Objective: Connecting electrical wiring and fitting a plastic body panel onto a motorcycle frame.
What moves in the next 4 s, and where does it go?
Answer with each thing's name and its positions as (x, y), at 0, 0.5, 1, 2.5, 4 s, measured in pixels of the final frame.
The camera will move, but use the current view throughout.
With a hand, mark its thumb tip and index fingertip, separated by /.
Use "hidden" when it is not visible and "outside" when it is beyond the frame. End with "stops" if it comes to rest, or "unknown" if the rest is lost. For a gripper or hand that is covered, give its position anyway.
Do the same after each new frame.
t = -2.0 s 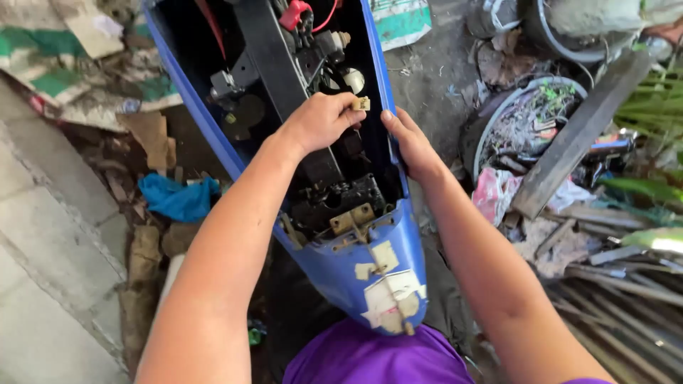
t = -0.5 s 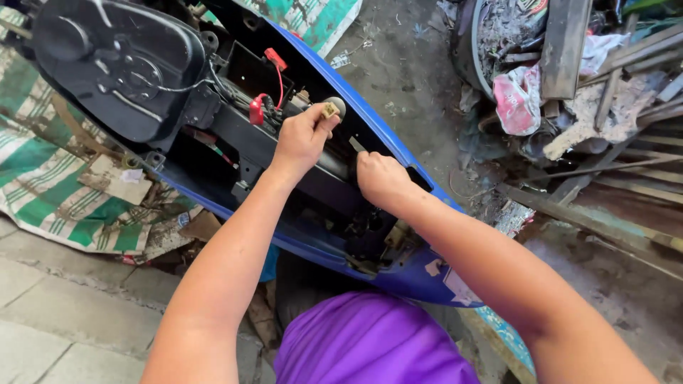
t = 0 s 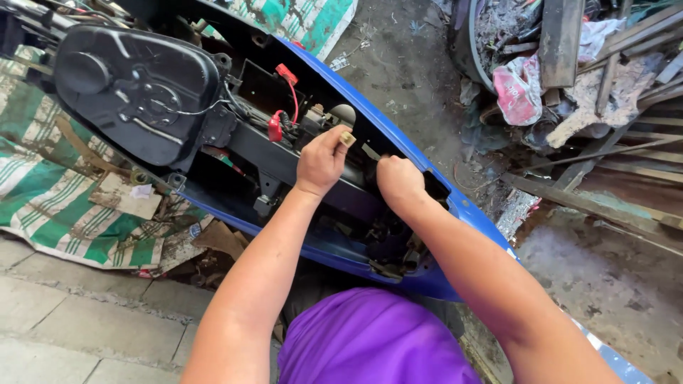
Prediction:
yellowish wire connector socket: (347, 139) (365, 151) (375, 158) (366, 147) (376, 160)
small white wire connector plug: hidden hidden (390, 166) (436, 160) (388, 163)
left hand: (348, 137)/(351, 129) (364, 147)/(359, 137) (369, 155)/(369, 147) (366, 152)/(364, 140) (372, 160)/(372, 151)
right hand: (391, 169)/(389, 171) (392, 165)/(390, 160) (398, 171)/(394, 161) (440, 161)/(423, 158) (393, 172)/(393, 159)

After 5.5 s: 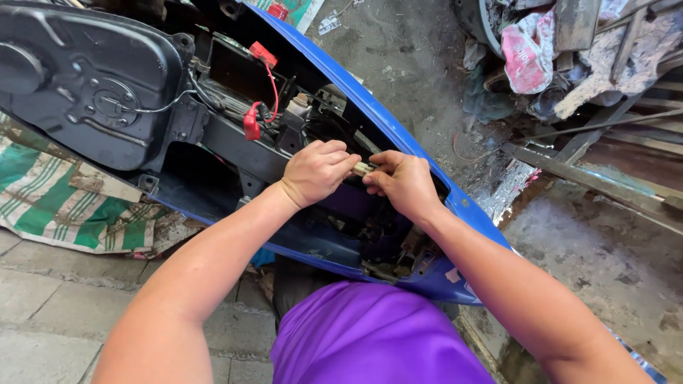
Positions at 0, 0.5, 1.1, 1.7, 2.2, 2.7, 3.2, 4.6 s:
yellowish wire connector socket: (361, 169) (360, 169) (356, 165) (342, 158) (341, 158) (340, 166) stops
small white wire connector plug: (369, 172) (366, 172) (382, 180) (375, 167) (371, 167) (381, 176) hidden (375, 191)
left hand: (357, 168)/(357, 158) (360, 171)/(359, 160) (362, 168)/(352, 160) (352, 162)/(341, 156) (354, 162)/(345, 155) (355, 162)/(338, 162) stops
right hand: (367, 176)/(369, 161) (370, 177)/(369, 168) (393, 187)/(386, 178) (377, 175)/(374, 164) (377, 174)/(371, 163) (385, 184)/(380, 164) (382, 174)/(383, 181) (375, 193)/(371, 187)

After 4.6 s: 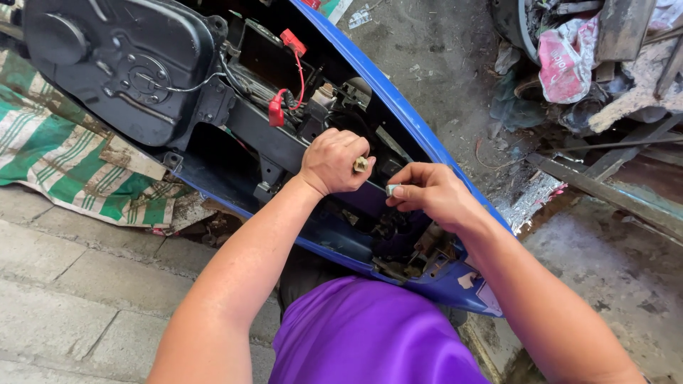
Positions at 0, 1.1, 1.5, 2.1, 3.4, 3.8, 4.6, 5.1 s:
small white wire connector plug: (393, 190) (395, 188) (379, 169) (381, 169) (418, 173) (405, 176) (396, 177) (390, 174)
left hand: (376, 158)/(359, 157) (375, 156)/(359, 156) (375, 157)/(359, 157) (365, 152)/(369, 144) (365, 152)/(364, 151) (372, 151)/(361, 153) (374, 151)/(363, 153) (374, 154)/(373, 151)
right hand: (393, 191)/(389, 185) (384, 203)/(379, 200) (424, 141)/(422, 147) (385, 176)/(383, 167) (419, 181)/(417, 169) (405, 183)/(407, 169) (393, 181)/(385, 171) (385, 185)/(390, 163)

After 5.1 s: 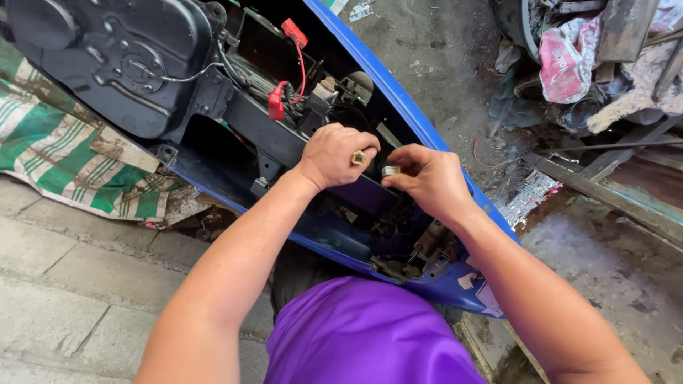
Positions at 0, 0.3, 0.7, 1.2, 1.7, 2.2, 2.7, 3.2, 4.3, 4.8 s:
yellowish wire connector socket: (359, 157) (360, 157) (376, 168) (363, 156) (381, 168) (392, 167) (404, 166) stops
small white wire connector plug: (391, 171) (374, 175) (377, 172) (382, 169) (386, 165) (390, 161) (394, 157) (399, 155) (389, 163) (389, 181)
left hand: (375, 150)/(374, 147) (378, 166)/(374, 167) (377, 188)/(367, 168) (362, 159)/(372, 162) (395, 173)/(392, 167) (390, 172)/(389, 169) (371, 146)/(375, 145) (405, 160)/(407, 148) (374, 132)/(372, 133) (387, 189)/(393, 174)
right hand: (385, 182)/(391, 159) (372, 188)/(385, 157) (366, 189)/(381, 154) (386, 182)/(387, 160) (390, 173)/(392, 156) (389, 175)/(389, 159) (401, 166)/(401, 150) (410, 155)/(404, 149) (401, 173)/(398, 169) (399, 184)/(393, 174)

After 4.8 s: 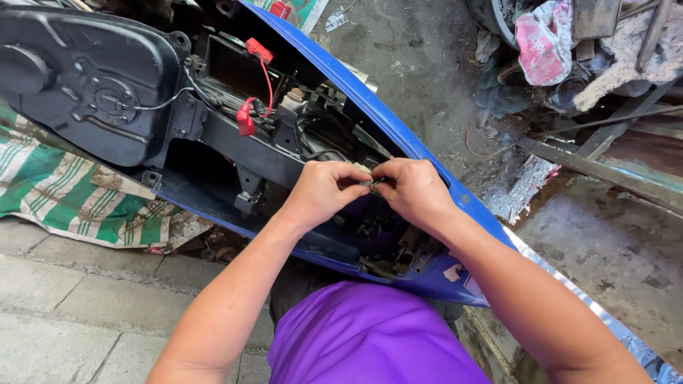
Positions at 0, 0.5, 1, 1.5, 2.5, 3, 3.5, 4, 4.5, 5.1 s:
yellowish wire connector socket: (362, 169) (362, 169) (362, 169) (362, 169) (362, 169) (351, 161) (341, 153) (338, 149) (337, 158) (337, 155)
small white wire connector plug: (368, 183) (365, 180) (366, 179) (366, 178) (371, 173) (375, 166) (371, 165) (370, 169) (351, 175) (351, 175)
left hand: (366, 191)/(370, 175) (358, 159)/(360, 171) (375, 179)/(374, 172) (367, 182)/(370, 172) (360, 163)/(356, 164) (352, 164)/(355, 151) (353, 155)/(347, 151) (352, 159)/(337, 157) (351, 163)/(335, 163) (353, 164)/(333, 165)
right hand: (380, 185)/(372, 176) (378, 184)/(376, 182) (378, 186)/(377, 183) (377, 185)/(377, 183) (375, 177)/(368, 164) (380, 178)/(380, 162) (375, 175)/(377, 160) (373, 175)/(370, 159) (345, 153)/(345, 156) (380, 129)/(386, 141)

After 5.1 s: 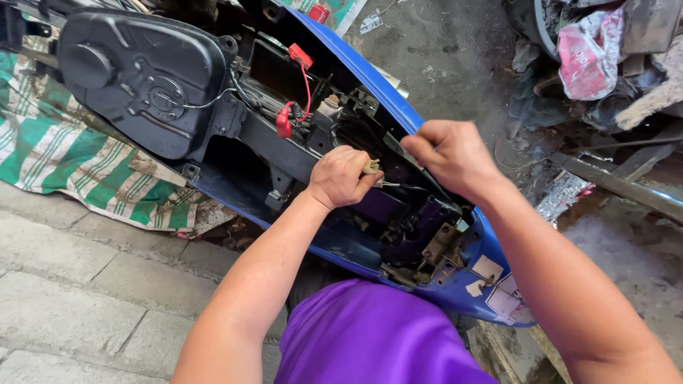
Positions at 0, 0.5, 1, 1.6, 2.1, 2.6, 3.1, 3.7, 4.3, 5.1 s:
yellowish wire connector socket: (371, 166) (364, 166) (363, 165) (369, 164) (373, 164) (382, 170) stops
small white wire connector plug: (379, 182) (379, 182) (379, 182) (376, 180) (374, 179) (399, 173) (394, 172) stops
left hand: (381, 172)/(362, 171) (370, 171)/(359, 168) (374, 171)/(364, 165) (369, 174)/(353, 175) (376, 156)/(376, 154) (381, 161)/(384, 154) stops
right hand: (411, 140)/(416, 152) (370, 161)/(375, 162) (393, 174)/(386, 164) (357, 172)/(371, 169) (388, 199)/(387, 175) (406, 184)/(411, 176) (402, 184)/(409, 179) (402, 183)/(407, 177) (401, 184)/(406, 182) (394, 182)/(399, 176)

